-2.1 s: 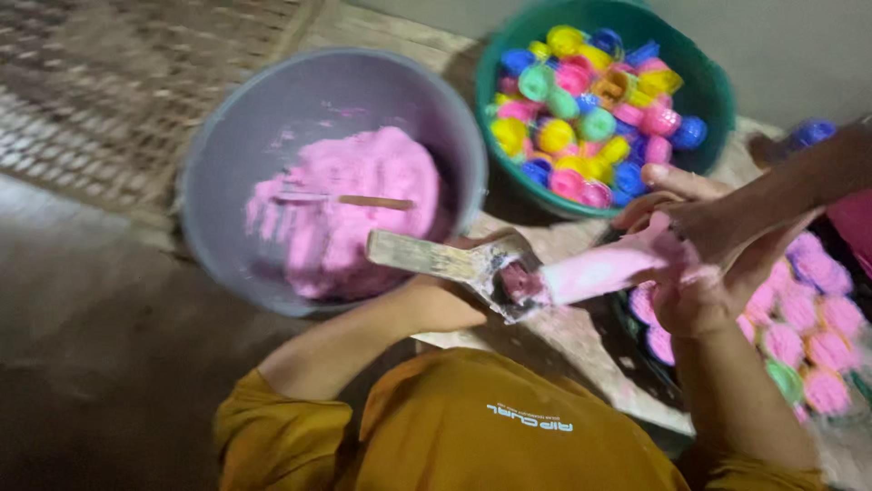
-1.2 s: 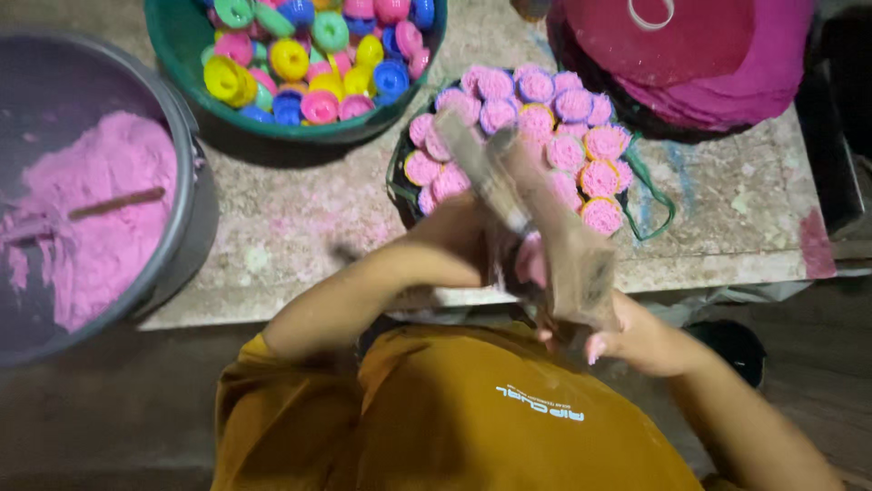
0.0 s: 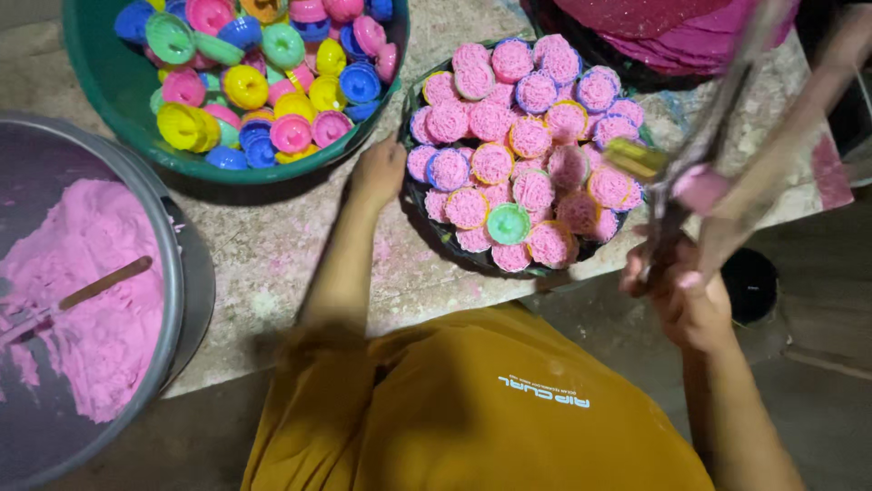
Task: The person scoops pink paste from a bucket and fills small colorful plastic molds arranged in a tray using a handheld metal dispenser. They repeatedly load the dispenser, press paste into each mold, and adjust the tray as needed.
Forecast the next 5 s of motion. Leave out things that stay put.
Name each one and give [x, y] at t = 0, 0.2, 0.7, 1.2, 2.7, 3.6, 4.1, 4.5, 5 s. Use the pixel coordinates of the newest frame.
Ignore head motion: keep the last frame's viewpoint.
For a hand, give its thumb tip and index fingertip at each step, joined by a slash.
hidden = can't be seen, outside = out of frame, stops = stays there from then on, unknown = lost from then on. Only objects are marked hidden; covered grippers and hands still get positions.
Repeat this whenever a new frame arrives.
wooden dough press with brass nozzle: [698, 188] [580, 204] [553, 190] [527, 183] [540, 166] [663, 200] [741, 262] [749, 210] [675, 159]
green plastic mold: [508, 224] [508, 224] [508, 224] [508, 224] [508, 224] [511, 225] [534, 193] stops
left hand: [404, 139]/[397, 108] [440, 149]/[458, 100] [433, 109]/[455, 120] [422, 119]/[436, 127] [441, 84]/[458, 92] [507, 243]/[524, 224] [508, 224]/[529, 200] [397, 147]/[391, 96] [324, 139]/[312, 84]
right hand: [691, 274]/[645, 232] [663, 264]/[586, 266] [605, 204]/[633, 266] [572, 212]/[578, 225] [592, 190]/[598, 204] [682, 261]/[630, 242] [740, 317]/[674, 288] [748, 241]/[713, 235] [663, 185]/[701, 186]

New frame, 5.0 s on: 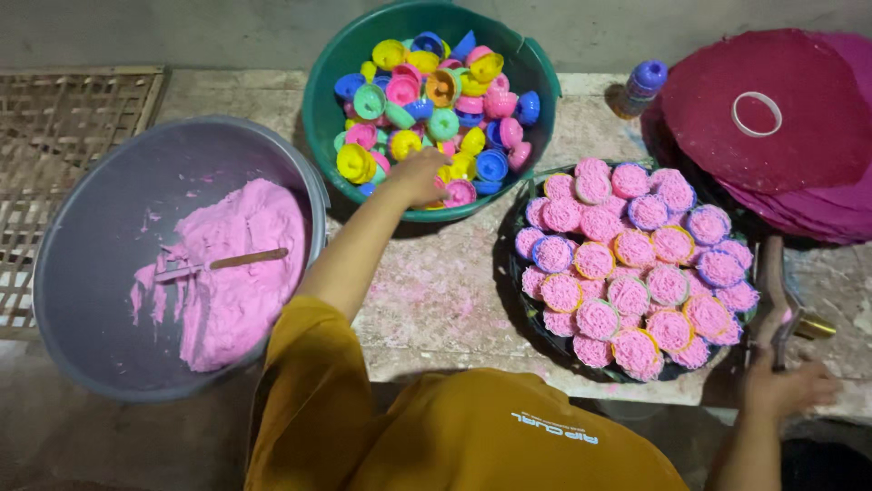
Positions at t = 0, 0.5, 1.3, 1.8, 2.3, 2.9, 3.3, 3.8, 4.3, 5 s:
pink plastic mold: [459, 194] [467, 194] [476, 193] [485, 161] [596, 283] [620, 253] [597, 222] [613, 191] stops
blue plastic mold: hidden hidden hidden [503, 166] [583, 294] [606, 257] [583, 234] stops
yellow plastic mold: hidden hidden hidden [508, 172] [572, 301] [599, 282] [599, 282] [599, 282] [599, 280] [630, 310]
left hand: [454, 200]/[460, 157] [460, 201]/[469, 174] [468, 184]/[476, 173] [511, 188]/[500, 144] [586, 314]/[599, 242] [543, 276]/[539, 227] [480, 284]/[474, 238] [488, 291]/[487, 246] [510, 290]/[508, 245] [572, 254]/[600, 216]
right hand: [762, 330]/[805, 343] [793, 380]/[815, 374] [766, 354]/[766, 350] [752, 338]/[754, 332] [608, 278]/[609, 267] [630, 245]/[631, 235] [612, 206]/[614, 200] [612, 221]/[623, 208] [599, 306]/[613, 258] [681, 338]/[717, 304]

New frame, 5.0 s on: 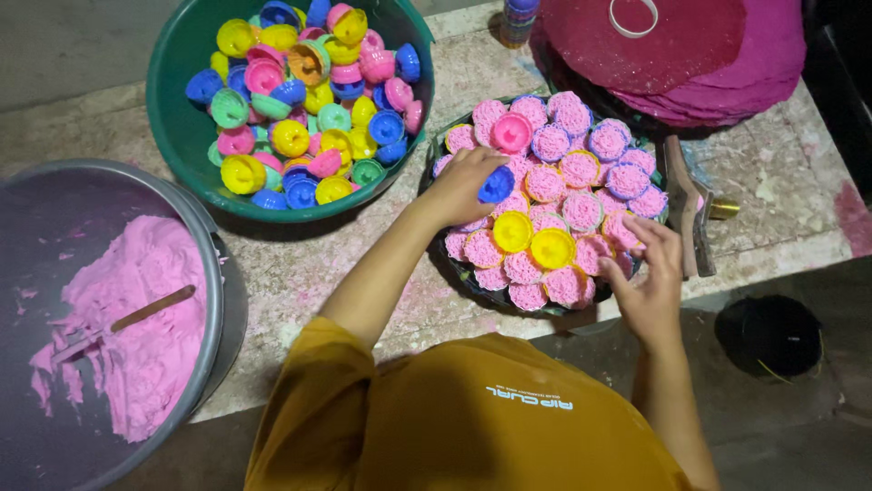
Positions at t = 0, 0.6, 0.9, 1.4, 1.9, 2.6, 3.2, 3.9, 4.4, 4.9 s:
pink plastic mold: hidden hidden hidden [459, 229] [477, 249] [544, 205] stops
yellow plastic mold: hidden hidden hidden [457, 191] [477, 210] [449, 214] [504, 223] [548, 150] stops
orange plastic mold: [307, 61] [307, 61] [307, 61] [307, 61] [307, 61] [307, 61] [307, 61] [307, 61] [370, 126] [435, 192]
left hand: [489, 206]/[505, 160] [409, 145]/[402, 95] [348, 148]/[351, 114] [450, 193]/[461, 180] [460, 201]/[491, 207] [467, 228]/[441, 185] [513, 245]/[491, 169] [377, 189]/[355, 149] [337, 57]/[345, 8] [310, 32]/[315, 36]
right hand: [602, 263]/[625, 222] [644, 243]/[658, 227] [606, 239]/[613, 222] [476, 273]/[472, 250] [500, 253]/[487, 230] [566, 192]/[569, 185] [523, 207]/[521, 196] [580, 135]/[585, 113] [674, 216]/[683, 200] [590, 216]/[589, 189]

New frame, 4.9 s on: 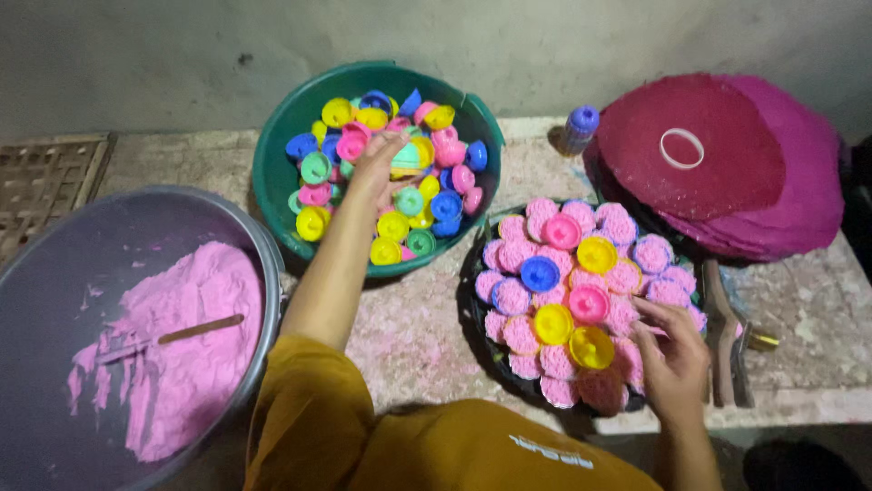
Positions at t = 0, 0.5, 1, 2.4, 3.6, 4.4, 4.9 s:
orange plastic mold: [484, 273] [538, 349] [643, 341] [624, 284] [601, 250] [398, 195] [388, 194]
green plastic mold: [405, 155] [546, 331] [631, 334] stops
left hand: [410, 125]/[411, 127] [518, 325]/[542, 321] [502, 316]/[517, 306] [438, 187]/[428, 160] [361, 224]/[371, 209] [425, 221]/[409, 179] [400, 231]/[406, 183]
right hand: [634, 325]/[637, 300] [568, 333]/[562, 313] [659, 337]/[664, 330] [659, 281]/[665, 261] [607, 263]/[617, 260] [648, 279]/[648, 270] [660, 279]/[673, 268]

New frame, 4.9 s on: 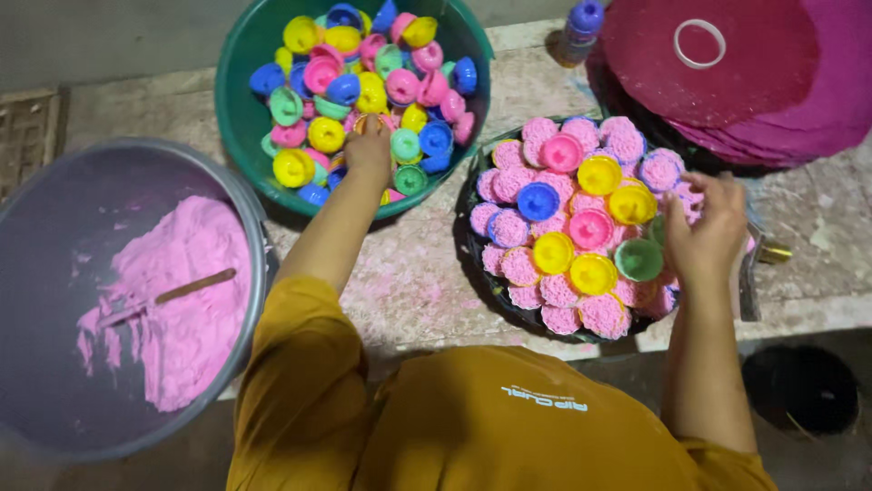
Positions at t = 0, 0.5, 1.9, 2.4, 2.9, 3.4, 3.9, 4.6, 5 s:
wooden dough press with brass nozzle: [752, 251] [752, 251] [752, 251] [752, 251] [752, 251] [752, 251] [752, 251] [755, 248] [664, 317]
orange plastic mold: [369, 127] hidden [425, 173] [357, 166] [352, 173] [543, 174] [608, 131] stops
green plastic mold: [659, 229] [673, 231] [629, 199] [668, 235] stops
green plastic mold: hidden hidden [633, 193] [672, 197] stops
yellow plastic mold: hidden hidden [636, 185] [695, 167] [641, 161] stops
left hand: [387, 168]/[388, 113] [404, 168]/[388, 116] [431, 198]/[424, 192] [355, 163]/[333, 131] [338, 159]/[331, 148] [505, 185]/[489, 173] [436, 217]/[432, 207] [477, 259]/[478, 244] [601, 340]/[605, 288]
right hand: [668, 196]/[683, 183] [666, 225]/[673, 206] [636, 226]/[647, 216] [692, 192]/[699, 182] [660, 174]/[652, 143] [556, 159]/[559, 152] [620, 118]/[625, 104] [728, 278]/[769, 276] [710, 384]/[721, 375]

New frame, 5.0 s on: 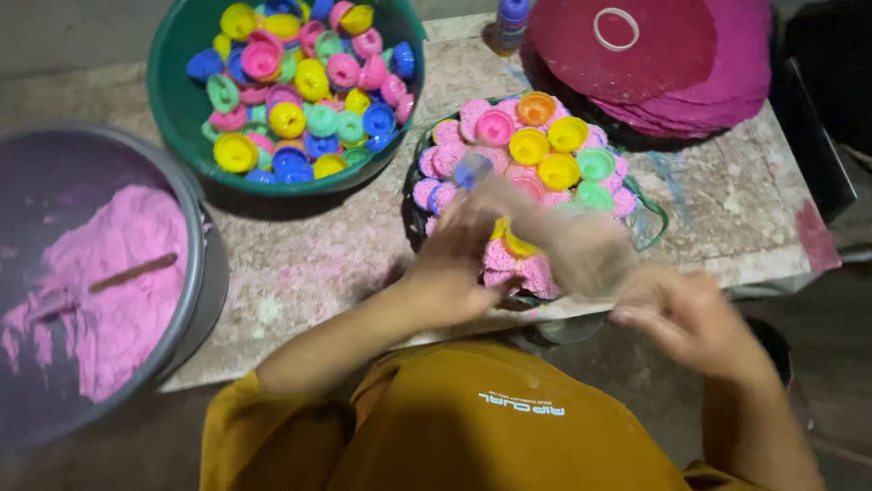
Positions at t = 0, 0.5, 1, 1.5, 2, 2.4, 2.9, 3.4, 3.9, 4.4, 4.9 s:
wooden dough press with brass nozzle: [565, 243] [501, 468] [53, 475] outside outside outside outside outside outside outside outside
wooden-handled spatula: [99, 286] [99, 286] [99, 286] [99, 280] [98, 274] [4, 246] outside outside outside outside hidden
left hand: [521, 278]/[522, 230] [470, 430]/[471, 415] [158, 474]/[174, 434] [14, 398]/[18, 382] outside outside outside outside outside [12, 346]/outside [71, 344]/[46, 304]
right hand: [623, 317]/[633, 309] [578, 439]/[561, 380] [318, 396]/[336, 353] outside [139, 274]/[143, 257] [56, 229]/[62, 223] [106, 286]/[110, 275] [46, 340]/[16, 330] [43, 258]/[17, 246] [52, 317]/[12, 317] outside

